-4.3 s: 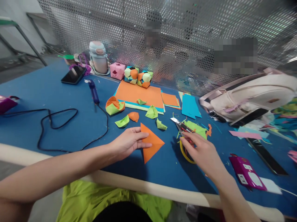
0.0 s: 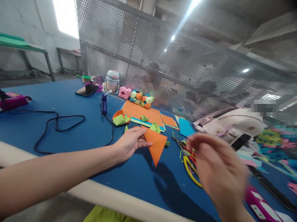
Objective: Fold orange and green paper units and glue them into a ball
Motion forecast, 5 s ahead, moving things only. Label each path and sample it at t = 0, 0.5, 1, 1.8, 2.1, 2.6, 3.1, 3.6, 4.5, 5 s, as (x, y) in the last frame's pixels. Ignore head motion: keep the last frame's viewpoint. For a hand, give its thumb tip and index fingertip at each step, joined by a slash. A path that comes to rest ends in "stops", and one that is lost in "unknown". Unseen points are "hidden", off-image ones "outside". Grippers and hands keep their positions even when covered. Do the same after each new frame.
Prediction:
orange origami paper square: (156, 144) (160, 156) (162, 157) (162, 145) (161, 147) (160, 154) (161, 153) (159, 154) (154, 153) (156, 156)
left hand: (146, 130)/(148, 133) (152, 140)/(153, 144) (152, 141)/(155, 145) (157, 145)/(161, 146) (155, 139)/(161, 144) (154, 155)/(163, 145) (158, 159)/(165, 150) (161, 154)/(164, 148) (153, 144)/(157, 142) (156, 147)/(160, 147)

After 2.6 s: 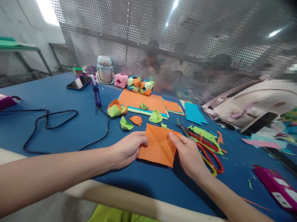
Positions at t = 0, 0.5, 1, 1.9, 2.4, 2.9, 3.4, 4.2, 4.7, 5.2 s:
orange origami paper square: (159, 146) (160, 145) (158, 146) (152, 146) (154, 149) (156, 147) (156, 150) (157, 151) (159, 152) (160, 155)
left hand: (151, 148)/(161, 136) (157, 151)/(165, 141) (159, 146)/(164, 139) (151, 136)/(155, 133) (154, 138)/(158, 138) (156, 143)/(161, 137) (154, 146)/(161, 141) (154, 143)/(158, 141) (158, 139)/(158, 144) (161, 142)/(161, 150)
right hand: (169, 134)/(161, 135) (165, 137)/(164, 137) (164, 139)/(162, 138) (162, 137)/(163, 143) (163, 137)/(161, 140) (166, 136)/(163, 138) (165, 137)/(162, 140) (165, 139)/(162, 140) (165, 138)/(165, 140) (163, 139)/(165, 143)

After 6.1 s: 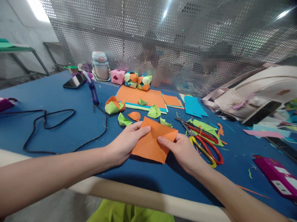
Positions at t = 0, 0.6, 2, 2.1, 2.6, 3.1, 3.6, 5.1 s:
orange origami paper square: (154, 140) (156, 140) (156, 142) (156, 141) (156, 140) (155, 141) (152, 139) (158, 148)
left hand: (155, 129)/(156, 130) (154, 142)/(160, 132) (155, 142)/(158, 135) (155, 142)/(158, 135) (154, 141)/(158, 134) (154, 141)/(159, 133) (152, 139)/(154, 133) (156, 138)/(160, 142)
right hand: (157, 137)/(153, 135) (157, 136)/(153, 135) (156, 137)/(151, 136) (156, 136)/(150, 138) (157, 136)/(151, 134) (159, 134)/(156, 134) (157, 138)/(155, 140) (160, 134)/(160, 137)

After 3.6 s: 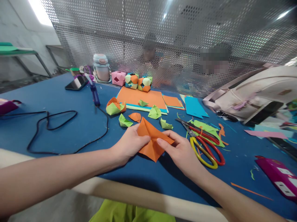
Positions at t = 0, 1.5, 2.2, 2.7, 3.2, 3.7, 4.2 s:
orange origami paper square: (153, 140) (159, 148) (157, 152) (156, 152) (154, 152) (155, 150) (156, 156)
left hand: (152, 139)/(155, 134) (156, 138)/(160, 142) (158, 138)/(159, 144) (156, 137)/(151, 146) (154, 142)/(153, 146) (153, 140)/(154, 143) (152, 143)/(158, 146)
right hand: (157, 139)/(156, 140) (161, 135)/(160, 138) (161, 137)/(158, 141) (160, 138)/(159, 143) (158, 142)/(157, 145) (160, 143)/(156, 141) (166, 148)/(155, 149)

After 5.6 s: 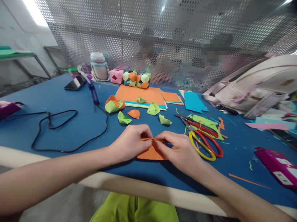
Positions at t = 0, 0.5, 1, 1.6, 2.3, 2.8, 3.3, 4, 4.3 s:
orange origami paper square: (152, 150) (154, 148) (152, 140) (156, 137) (158, 142) (156, 144) (157, 146) (159, 145) (159, 142)
left hand: (149, 142)/(150, 143) (151, 140)/(149, 143) (152, 134)/(150, 131) (152, 133)/(146, 131) (152, 135)/(147, 132) (154, 137)/(152, 133) (152, 138)/(154, 135) (155, 133)/(156, 137) (154, 131)/(154, 138)
right hand: (157, 141)/(155, 146) (160, 139)/(154, 140) (158, 135)/(157, 128) (160, 131)/(159, 131) (165, 134)/(157, 134) (163, 139)/(152, 134) (158, 135)/(154, 133) (160, 133)/(157, 135) (161, 132)/(159, 137)

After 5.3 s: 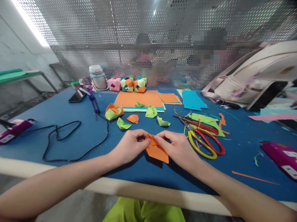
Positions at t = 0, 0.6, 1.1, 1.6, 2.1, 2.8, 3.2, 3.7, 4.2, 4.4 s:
orange origami paper square: (157, 149) (157, 158) (157, 154) (155, 156) (154, 156) (156, 158) (155, 160) (155, 143) (155, 143) (158, 147)
left hand: (151, 140)/(151, 145) (152, 146)/(150, 152) (153, 143)/(151, 152) (153, 143)/(151, 148) (153, 142)/(153, 147) (153, 145)/(154, 150) (154, 146)/(153, 152) (150, 134)/(150, 137) (152, 134)/(152, 137) (151, 135)/(153, 139)
right hand: (156, 137)/(155, 144) (155, 138)/(155, 143) (156, 139)/(152, 141) (156, 139)/(152, 142) (156, 140)/(155, 143) (156, 141)/(154, 145) (156, 143)/(154, 147) (158, 140)/(158, 137) (157, 139)/(157, 136) (155, 139)/(154, 137)

